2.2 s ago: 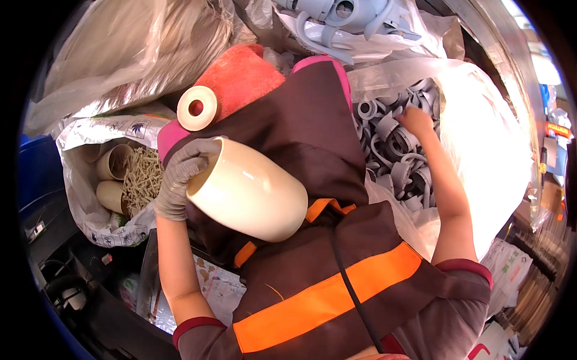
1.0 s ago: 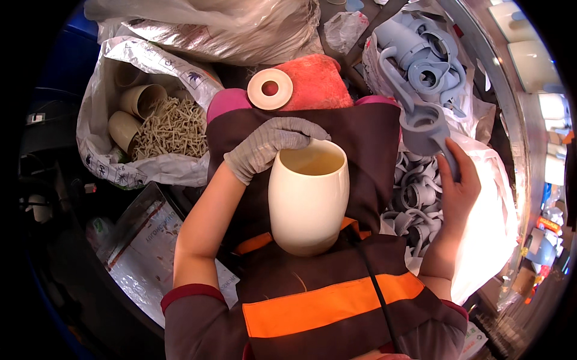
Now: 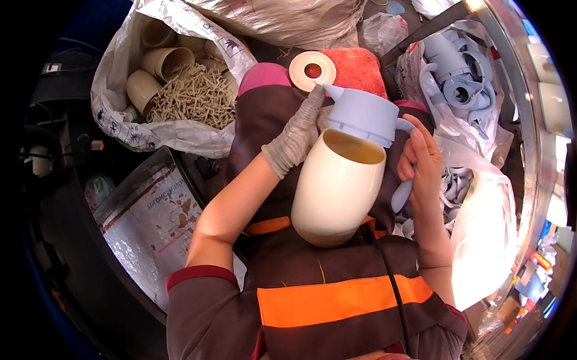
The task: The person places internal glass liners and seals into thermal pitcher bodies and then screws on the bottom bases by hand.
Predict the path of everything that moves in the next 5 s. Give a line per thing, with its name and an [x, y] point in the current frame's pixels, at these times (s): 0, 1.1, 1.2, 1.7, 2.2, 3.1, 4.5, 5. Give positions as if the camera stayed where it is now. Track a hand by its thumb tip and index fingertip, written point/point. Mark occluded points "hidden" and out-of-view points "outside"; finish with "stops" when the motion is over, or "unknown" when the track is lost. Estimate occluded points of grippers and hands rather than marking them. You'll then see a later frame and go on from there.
cream pitcher body: [336, 189] [343, 208] [343, 209] [412, 107] [356, 73] [374, 87] [304, 97] [231, 90]
blue-grey pitcher top with handle: [364, 117] [363, 146] [365, 148] [489, 97] [365, 49] [356, 58] [256, 75] [178, 114]
cream ring-shaped tool: [312, 71] [312, 71] [312, 71] [320, 68] outside [449, 38] [313, 74] [313, 74]
left hand: [317, 84]/[353, 104] [352, 156]/[361, 138] [350, 136]/[363, 131] [337, 80]/[323, 54] [394, 3]/outside [442, 45]/[451, 8] [260, 77]/[263, 67] [159, 116]/[181, 102]
right hand: [417, 132]/[404, 117] [401, 145]/[390, 162] [404, 145]/[406, 172] [513, 131]/[486, 134] [393, 75]/[386, 87] [383, 91]/[395, 90] [328, 20]/[325, 20] unknown

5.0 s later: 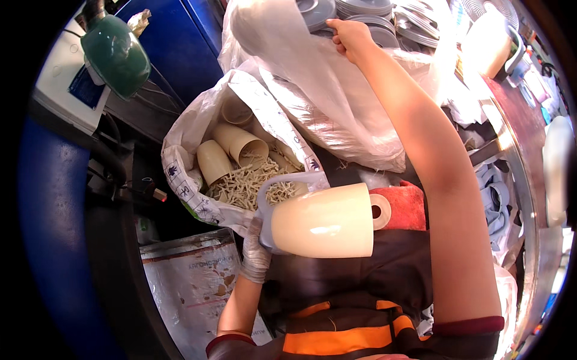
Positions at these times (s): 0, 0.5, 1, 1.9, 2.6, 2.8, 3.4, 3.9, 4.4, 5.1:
cream pitcher body: [323, 221] [308, 194] [339, 208] [347, 224] [388, 276] [466, 261] [559, 229] hidden hidden hidden
blue-grey pitcher top with handle: [268, 220] [256, 223] [283, 222] [288, 223] [367, 243] [487, 205] hidden hidden hidden hidden
grey round pitcher base: [316, 13] [370, 42] [398, 211] [410, 246] [425, 302] [453, 303] [541, 234] hidden hidden hidden
left hand: [254, 219]/[269, 208] [239, 217]/[259, 204] [270, 221]/[288, 207] [274, 217]/[294, 205] [355, 235]/[360, 214] [331, 190]/[338, 180] [369, 228]/[370, 231] [387, 235]/[385, 239] [453, 217]/[455, 205] [392, 202]/[391, 197]
right hand: [321, 18]/[327, 28] [373, 71]/[382, 57] [402, 222]/[404, 190] [408, 270]/[419, 226] [410, 252]/[404, 232] [503, 253]/[491, 243] unknown

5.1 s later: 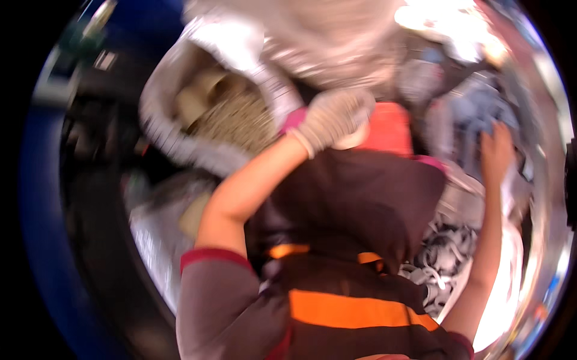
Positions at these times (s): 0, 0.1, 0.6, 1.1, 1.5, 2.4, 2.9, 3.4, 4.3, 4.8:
cream pitcher body: [194, 216] [194, 216] [208, 218] [184, 199] [303, 213] [341, 198] [336, 240] [315, 233] [324, 242] [342, 220]
thin cream plastic sprue: hidden hidden hidden [184, 170] [291, 169] [351, 168] [347, 183] [281, 170] hidden hidden
left hand: [356, 112]/[356, 107] [209, 116]/[202, 112] [219, 204]/[208, 191] [195, 193]/[192, 188] [296, 209]/[291, 194] [338, 199]/[335, 183] [343, 229]/[339, 210] [247, 115]/[258, 159] [317, 134]/[306, 156] [299, 171]/[312, 157]
right hand: [487, 135]/[495, 124] [484, 154]/[489, 143] [421, 138]/[418, 125] [392, 152]/[388, 142] [345, 209]/[353, 173] [362, 206]/[379, 191] [362, 226]/[371, 210] [342, 248]/[354, 236] [346, 201]/[336, 195] [374, 185]/[370, 182]

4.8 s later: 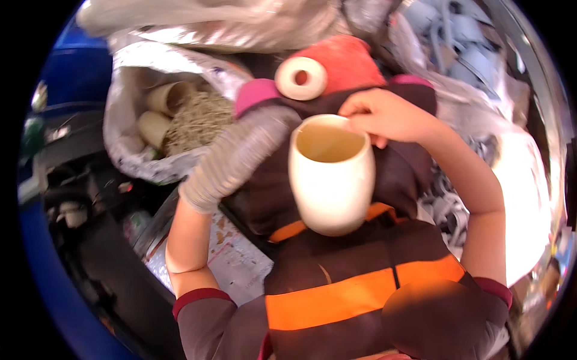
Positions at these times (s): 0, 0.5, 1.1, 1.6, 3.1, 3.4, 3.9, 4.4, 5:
cream ring-shaped tool: [301, 78] [301, 78] [301, 78] [301, 78] [301, 78] [301, 78] [301, 77] [234, 41] [346, 12]
cream pitcher body: [332, 175] [334, 179] [338, 178] [339, 179] [341, 192] [343, 199] [353, 193] [335, 63] [335, 87]
blue-grey pitcher top with handle: hidden hidden hidden [452, 143] [347, 123] [350, 131] [377, 127] [366, 19] [337, 60]
left hand: [261, 142]/[270, 123] [326, 123]/[336, 118] [323, 122]/[335, 116] [332, 125]/[346, 115] [332, 127]/[348, 112] [340, 141]/[346, 117] [319, 78]/[321, 70] [260, 37]/[225, 18] [359, 31]/outside
right hand: [350, 125]/[346, 124] [458, 164]/[460, 168] [437, 188]/[446, 180] [460, 162]/[469, 160] [390, 124]/[385, 111] [388, 131]/[384, 119] [426, 125]/[431, 151] [407, 48]/[397, 36] [377, 91]/[384, 77]

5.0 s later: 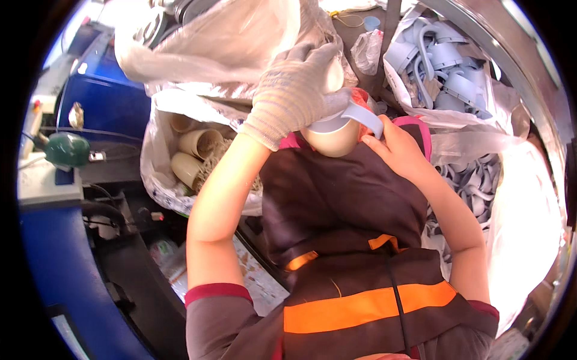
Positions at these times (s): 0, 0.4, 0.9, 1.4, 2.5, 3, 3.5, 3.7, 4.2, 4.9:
cream ring-shaped tool: [330, 74] [225, 24] [326, 75] [314, 131] [308, 129] stops
cream pitcher body: [332, 137] [330, 134] [334, 135] [362, 128] [300, 170] [302, 165] [307, 165] [306, 168] [310, 171] [331, 174]
blue-grey pitcher top with handle: [332, 114] [317, 101] [327, 111] [369, 72] [251, 170] [253, 163] [256, 161] [257, 163] [265, 163] [286, 167]
left hand: [339, 90]/[327, 46] [320, 29]/outside [336, 83]/[319, 45] [312, 112]/[306, 100] [240, 171]/[257, 161] [240, 158]/[259, 150] [245, 154]/[265, 143] [243, 160]/[262, 151] [252, 163]/[267, 155] [273, 169]/[284, 163]
right hand: [365, 136]/[373, 123] [364, 136]/[374, 123] [370, 129]/[376, 115] [411, 96]/[409, 96] outside unknown

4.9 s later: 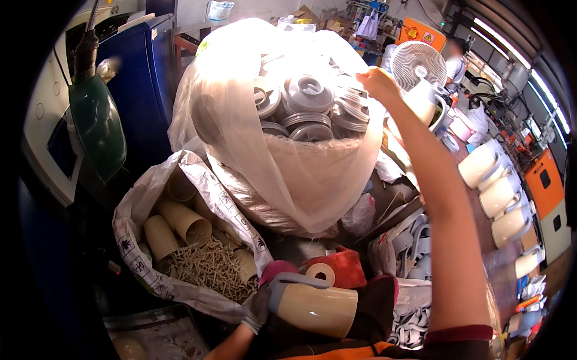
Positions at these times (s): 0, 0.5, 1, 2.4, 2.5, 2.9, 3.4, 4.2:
cream pitcher body: [317, 310] [315, 307] [310, 275] [315, 287] [314, 287] [314, 284] [350, 274] [361, 273]
blue-grey pitcher top with handle: [277, 293] [276, 292] [263, 274] [270, 279] [270, 279] [269, 279] [314, 247] [344, 246]
grey round pitcher base: hidden [300, 89] [264, 117] [401, 83] [393, 89] [448, 194] [474, 226] [474, 226]
left hand: [266, 291]/[273, 288] [267, 287]/[275, 284] [253, 272]/[268, 265] [261, 275]/[274, 268] [260, 275]/[273, 268] [259, 274]/[274, 267] [310, 248]/[323, 245] [335, 249]/[349, 253]
right hand: [357, 79]/[364, 83] [347, 99]/[346, 101] [262, 123]/[283, 100] [399, 77]/[407, 85] [394, 86]/[403, 91] [447, 194]/[458, 186] [519, 273]/[521, 271] unknown

